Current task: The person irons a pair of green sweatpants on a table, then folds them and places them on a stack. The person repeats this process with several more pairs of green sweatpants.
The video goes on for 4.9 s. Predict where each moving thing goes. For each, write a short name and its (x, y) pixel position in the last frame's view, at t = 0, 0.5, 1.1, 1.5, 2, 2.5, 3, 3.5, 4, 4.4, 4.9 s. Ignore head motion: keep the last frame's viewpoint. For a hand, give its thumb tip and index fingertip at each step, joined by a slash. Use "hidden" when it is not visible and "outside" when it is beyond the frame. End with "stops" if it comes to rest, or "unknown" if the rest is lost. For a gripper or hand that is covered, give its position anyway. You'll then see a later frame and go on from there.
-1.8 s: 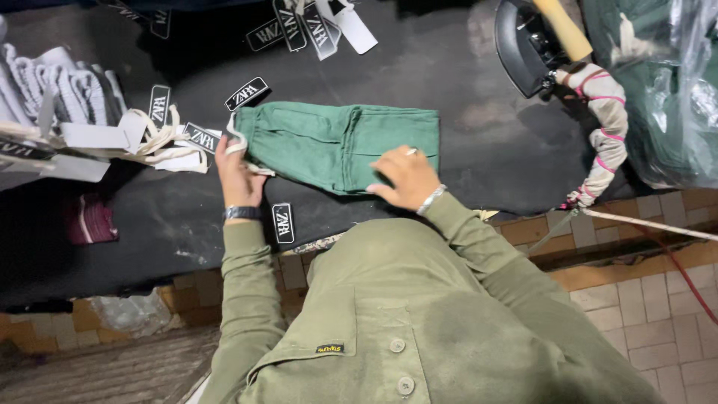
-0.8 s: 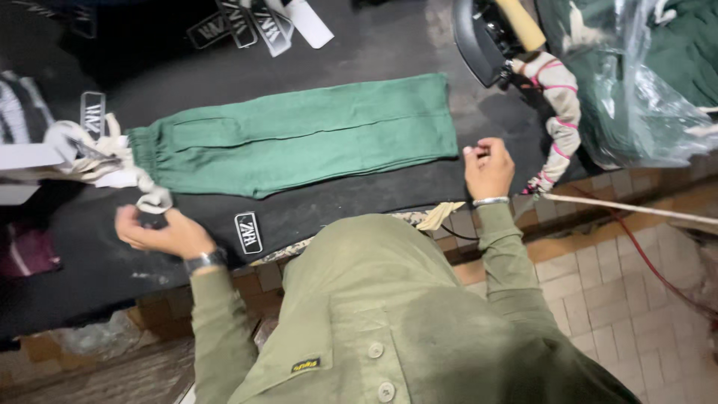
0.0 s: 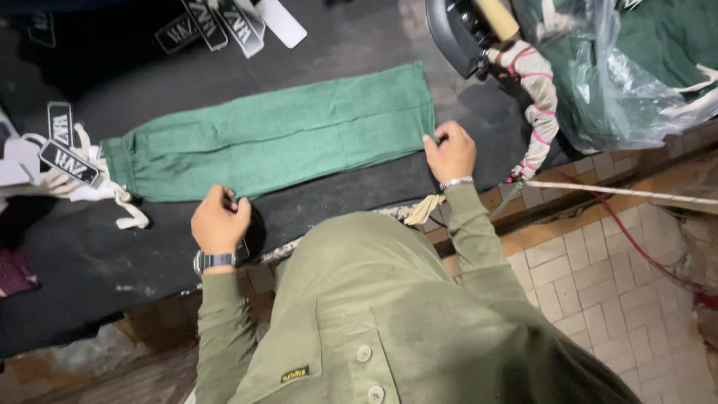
green sweatpants: (275, 135) (277, 145) (281, 135) (273, 135) (278, 138) (309, 154) (202, 72) (276, 95) stops
steam iron with wooden handle: (469, 29) (469, 29) (469, 29) (469, 29) (469, 29) (469, 29) (469, 29) (469, 29) (469, 29) (469, 29) (472, 0)
left hand: (241, 198)/(231, 197) (219, 191)/(212, 189) (230, 194)/(220, 191) (224, 196)/(214, 194) (233, 199)/(221, 204) (188, 179)/(175, 175) (151, 157)/(141, 154) (254, 168)/(246, 165) (255, 170)/(248, 170) (253, 166)/(248, 166) (254, 164)/(250, 162)
right hand: (428, 134)/(441, 134) (381, 142)/(384, 136) (449, 120)/(446, 111) (431, 132)/(440, 122) (438, 132)/(450, 134) (476, 69)/(493, 79) (423, 16)/(436, 26) (426, 71)/(425, 63) (388, 94)/(386, 44) (375, 85)/(381, 27) (482, 4)/outside

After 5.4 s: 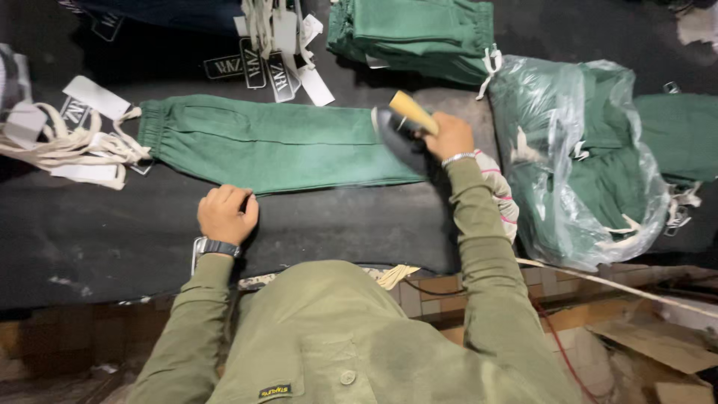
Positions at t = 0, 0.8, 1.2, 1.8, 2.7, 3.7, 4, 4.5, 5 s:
green sweatpants: (286, 144) (288, 144) (270, 143) (310, 137) (282, 149) (286, 138) (293, 112) (292, 148) (285, 145)
steam iron with wooden handle: (409, 132) (365, 155) (319, 149) (222, 133) (390, 121) (474, 133) stops
left hand: (252, 196)/(250, 194) (162, 141)/(147, 141) (154, 143)/(143, 139) (150, 147)/(153, 146) (143, 154)/(135, 151) (117, 125)/(117, 106) (137, 155)/(137, 149) (124, 161)/(126, 166) (144, 165)/(121, 162)
right hand: (416, 132)/(431, 125) (381, 150)/(387, 143) (342, 138)/(344, 129) (249, 131)/(252, 119) (395, 124)/(413, 116) (420, 123)/(424, 112) (431, 151)/(431, 140) (425, 172)/(432, 178) (425, 172)/(434, 178)

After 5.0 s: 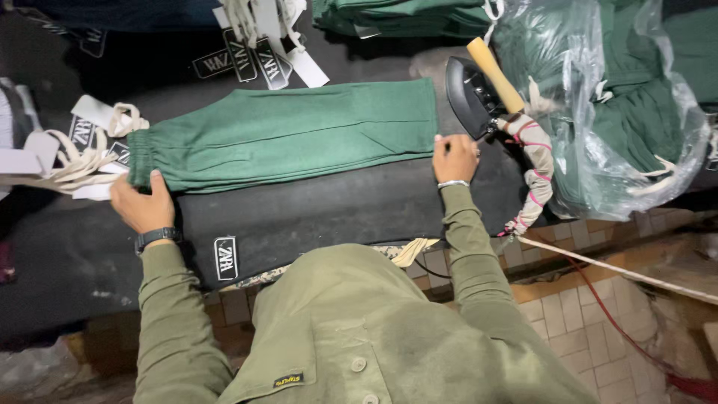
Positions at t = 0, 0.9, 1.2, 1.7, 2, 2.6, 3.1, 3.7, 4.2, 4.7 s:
green sweatpants: (286, 132) (284, 135) (281, 134) (280, 134) (280, 134) (280, 134) (280, 134) (284, 137) (276, 140) (282, 150)
steam iron with wooden handle: (480, 92) (480, 92) (480, 92) (480, 92) (480, 92) (473, 84) (383, 132) (351, 104) (270, 104) (242, 136)
left hand: (156, 172)/(134, 172) (306, 177)/(307, 173) (309, 179)/(308, 173) (307, 179)/(308, 173) (305, 180)/(307, 169) (311, 184)/(312, 172) (234, 168)/(226, 155) (154, 171)/(127, 163) (145, 177)/(135, 168) (147, 176)/(134, 175)
right hand: (435, 139)/(445, 143) (431, 129)/(445, 122) (428, 132)/(435, 120) (388, 132)/(404, 86) (398, 123)/(414, 77) (479, 88)/(498, 78) (404, 130)/(408, 119) (356, 111)/(373, 95) (281, 107)/(291, 91) (267, 144)/(264, 122)

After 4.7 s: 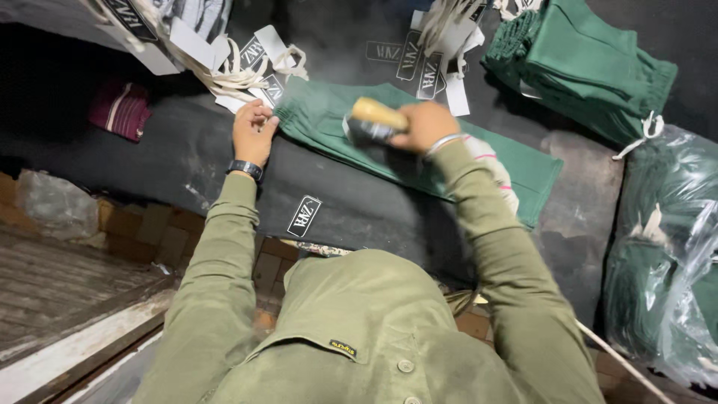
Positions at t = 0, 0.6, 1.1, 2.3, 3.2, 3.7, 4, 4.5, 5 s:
green sweatpants: (404, 155) (389, 158) (420, 144) (420, 144) (389, 124) (362, 125) stops
steam iron with wooden handle: (381, 126) (361, 108) (332, 122) (587, 187) (587, 187) (587, 187) (587, 187) (587, 187) (580, 187)
left hand: (279, 116)/(271, 110) (271, 116)/(272, 106) (269, 115)/(246, 115) (421, 202)/(427, 165) (382, 115)/(373, 82) (318, 131)/(306, 107) (324, 142)/(317, 122) (318, 144)/(315, 134) (316, 144)/(314, 138)
right hand: (393, 142)/(399, 123) (368, 116)/(385, 108) (341, 133)/(353, 117) (504, 198)/(526, 183) (420, 187)/(453, 162) (418, 192)/(421, 165) (414, 194)/(413, 167) (470, 145)/(497, 124) (580, 192)/(605, 192)

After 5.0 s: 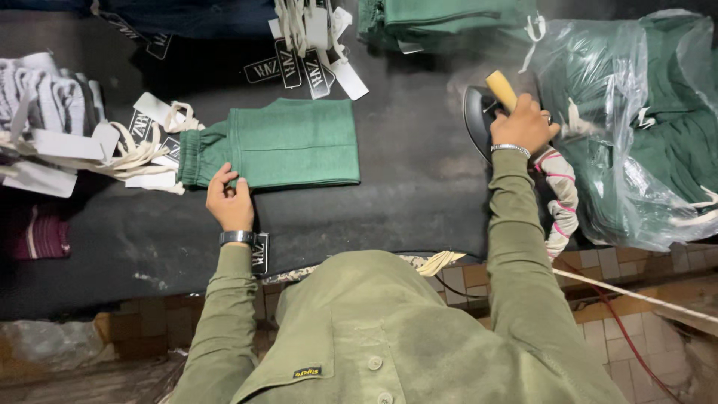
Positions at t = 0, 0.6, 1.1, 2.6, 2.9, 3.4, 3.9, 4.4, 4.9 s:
green sweatpants: (278, 144) (276, 142) (276, 137) (366, 122) outside outside outside outside outside
left hand: (241, 181)/(236, 176) (236, 174)/(228, 170) (315, 187)/(301, 159) (296, 111)/(283, 123) (367, 14)/(353, 20) (394, 9)/(384, 7) (388, 27)/(366, 1) (338, 180)/(332, 164) (353, 187)/(352, 178)
right hand: (501, 115)/(521, 106) (320, 177)/(319, 149) (339, 172)/(331, 168) (433, 118)/(452, 93) (558, 18)/(597, 1) outside (536, 3)/(543, 7) (639, 158)/(641, 154) (642, 143)/(685, 151)

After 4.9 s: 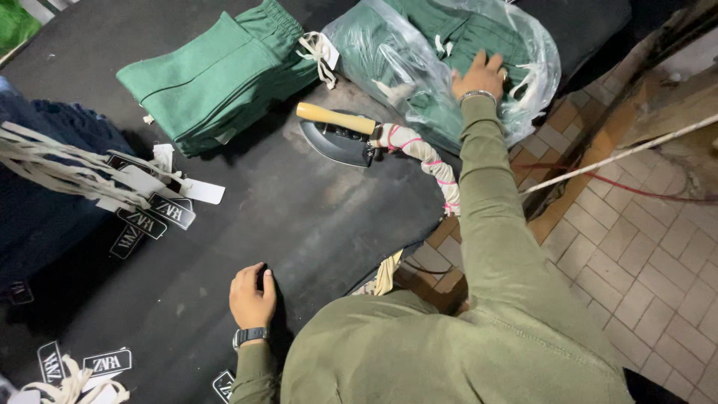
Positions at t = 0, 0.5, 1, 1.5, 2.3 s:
green sweatpants: (482, 43) (498, 25) (472, 9) (477, 41) (215, 286)
left hand: (267, 271)/(261, 264) (252, 271)/(247, 264) (261, 273)/(256, 268) (265, 276)/(260, 272) (156, 342)/(167, 307)
right hand: (446, 68)/(478, 50) (497, 22)/(520, 17) outside (467, 79)/(479, 48) (289, 272)/(274, 256)

